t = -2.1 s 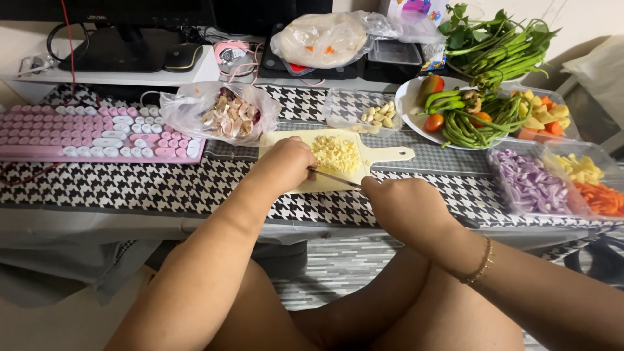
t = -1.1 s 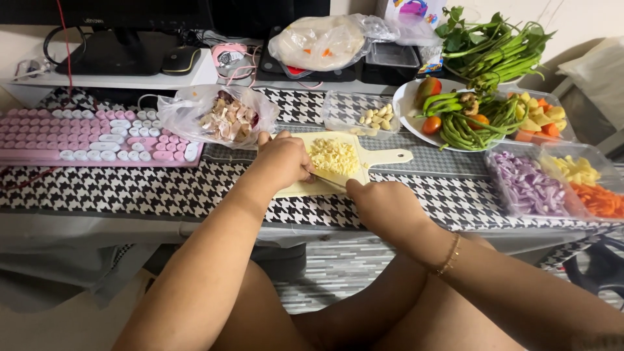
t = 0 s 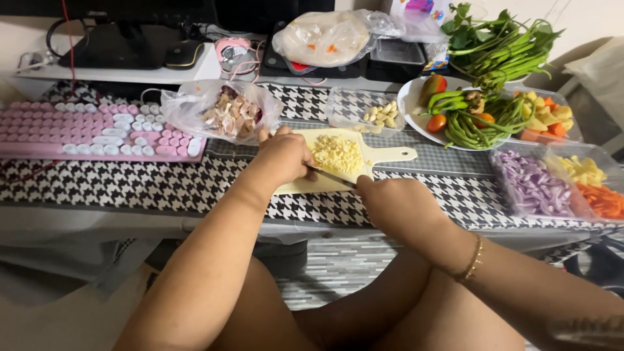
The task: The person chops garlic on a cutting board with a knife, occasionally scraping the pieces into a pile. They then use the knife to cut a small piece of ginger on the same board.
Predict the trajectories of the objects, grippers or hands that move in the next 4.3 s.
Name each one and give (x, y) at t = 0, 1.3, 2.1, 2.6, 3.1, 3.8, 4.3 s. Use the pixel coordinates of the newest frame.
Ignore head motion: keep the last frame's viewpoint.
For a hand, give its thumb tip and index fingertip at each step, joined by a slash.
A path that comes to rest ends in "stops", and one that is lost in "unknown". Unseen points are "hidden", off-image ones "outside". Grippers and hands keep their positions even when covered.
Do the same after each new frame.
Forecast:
kitchen knife with black handle: (342, 181) (351, 175) (367, 174) (371, 164) (385, 188) (372, 189) (369, 183)
left hand: (313, 181)/(312, 167) (310, 175)/(309, 165) (330, 174)/(327, 162) (312, 160)/(306, 162) (307, 170)/(304, 166) (307, 174)/(307, 174) (305, 178)/(306, 177)
right hand: (374, 198)/(373, 196) (369, 184)/(383, 182) (373, 183)/(387, 175) (388, 171)/(404, 165) (393, 195)/(414, 188) (382, 195)/(404, 187) (379, 191)/(398, 184)

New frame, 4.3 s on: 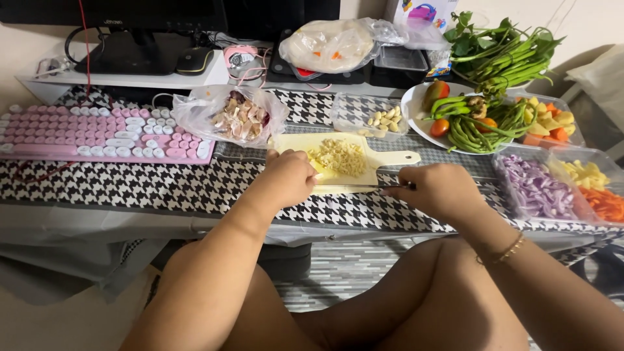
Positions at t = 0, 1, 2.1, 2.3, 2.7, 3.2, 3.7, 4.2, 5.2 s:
kitchen knife with black handle: (376, 186) (337, 184) (336, 183) (340, 183) (335, 184) (328, 182) (327, 177) (326, 184) (334, 173)
left hand: (313, 181)/(313, 180) (314, 182)/(316, 184) (308, 189)/(314, 178) (309, 185)/(314, 177) (306, 181)/(309, 181) (306, 176)/(309, 176) (305, 174)/(307, 175) (306, 180)/(302, 178) (308, 164)/(308, 164)
right hand: (386, 194)/(405, 188) (365, 209)/(365, 209) (353, 199)/(360, 202) (362, 198)/(367, 200) (360, 205)/(360, 203) (347, 203)/(350, 197) (350, 198)/(351, 197) (349, 208)/(350, 205) (350, 189)/(356, 191)

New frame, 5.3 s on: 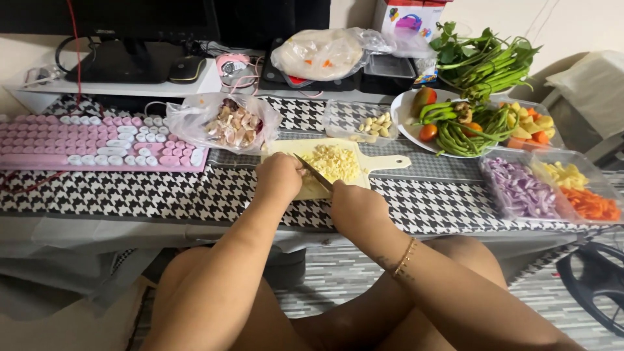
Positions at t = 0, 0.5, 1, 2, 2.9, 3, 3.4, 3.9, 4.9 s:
kitchen knife with black handle: (322, 179) (319, 180) (312, 183) (317, 180) (324, 177) (325, 180) (322, 173) (358, 162) (395, 164)
left hand: (297, 170)/(300, 166) (294, 173)/(296, 175) (280, 166)/(284, 166) (283, 171)/(286, 173) (283, 168)/(285, 168) (279, 160)/(277, 162) (271, 162)/(274, 155) (317, 174)/(356, 155) (371, 127)/(376, 123)
right hand: (339, 198)/(341, 197) (336, 198)/(339, 197) (333, 202)/(335, 200) (336, 202)/(340, 200) (335, 186)/(338, 192) (339, 192)/(345, 203) (333, 182)/(338, 192) (353, 170)/(370, 160) (405, 176)/(417, 170)

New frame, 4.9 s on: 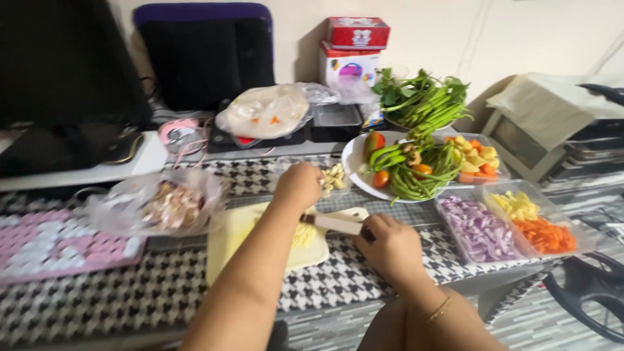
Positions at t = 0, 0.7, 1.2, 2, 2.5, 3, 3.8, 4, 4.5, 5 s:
kitchen knife with black handle: (343, 225) (345, 229) (344, 229) (335, 226) (299, 266) (303, 269) (273, 269) stops
left hand: (318, 183)/(324, 178) (333, 189)/(333, 181) (337, 191)/(336, 188) (246, 241)/(248, 241) (255, 253)/(252, 241) (251, 264)/(256, 254) stops
right hand: (355, 237)/(367, 229) (349, 240)/(361, 229) (350, 240)/(361, 229) (346, 237)/(363, 235) (317, 279)/(332, 276) (321, 279)/(340, 275) (306, 283)/(305, 279) (313, 282)/(312, 279) (298, 286)/(298, 281) (296, 283)/(303, 282)

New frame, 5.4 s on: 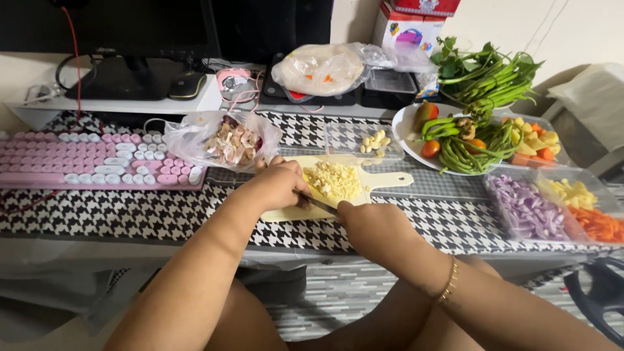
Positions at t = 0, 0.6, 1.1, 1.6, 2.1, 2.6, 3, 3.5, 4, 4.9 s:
kitchen knife with black handle: (326, 208) (321, 206) (317, 208) (342, 201) (317, 198) (313, 198) (311, 197) (310, 196) (311, 196) (309, 202)
left hand: (296, 204)/(306, 199) (294, 205)/(304, 199) (299, 209)/(306, 203) (300, 194)/(300, 194) (296, 196)/(299, 197) (295, 197)/(300, 197) (294, 193)/(297, 196) (291, 195)/(293, 198) (292, 193)/(295, 196) (288, 193)/(289, 195)
right hand: (347, 223)/(352, 221) (342, 221)/(347, 221) (341, 234)/(343, 222) (357, 219)/(367, 223) (337, 225)/(341, 218) (332, 227)/(336, 219) (330, 225)/(334, 218) (328, 223)/(332, 217) (328, 223)/(332, 218) (324, 224)/(329, 221)

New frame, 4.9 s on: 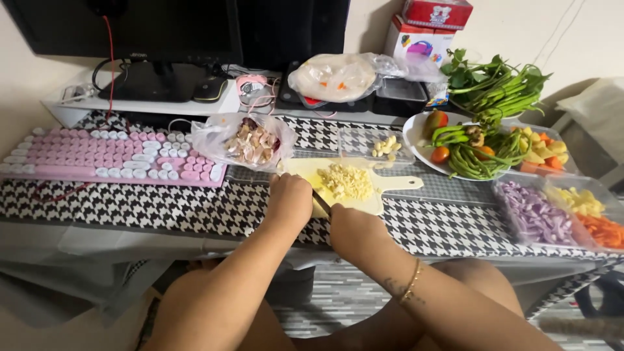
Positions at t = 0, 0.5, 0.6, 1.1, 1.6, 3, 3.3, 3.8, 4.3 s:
kitchen knife with black handle: (323, 203) (318, 203) (336, 195) (375, 182) (389, 189) (369, 204) (360, 203) (344, 205) (342, 205)
left hand: (302, 193)/(303, 196) (283, 180)/(287, 180) (289, 181)/(295, 180) (354, 148)/(369, 146) (394, 143)/(385, 140) (312, 205)/(309, 196) (313, 206)/(316, 195) (311, 208)/(318, 198) (312, 206)/(314, 201)
right hand: (337, 225)/(342, 222) (338, 225)/(343, 225) (348, 213)/(352, 214) (378, 187)/(391, 187) (386, 197)/(406, 194) (387, 214)/(406, 215) (376, 211)/(393, 211) (359, 218)/(372, 221) (366, 214)/(371, 217)

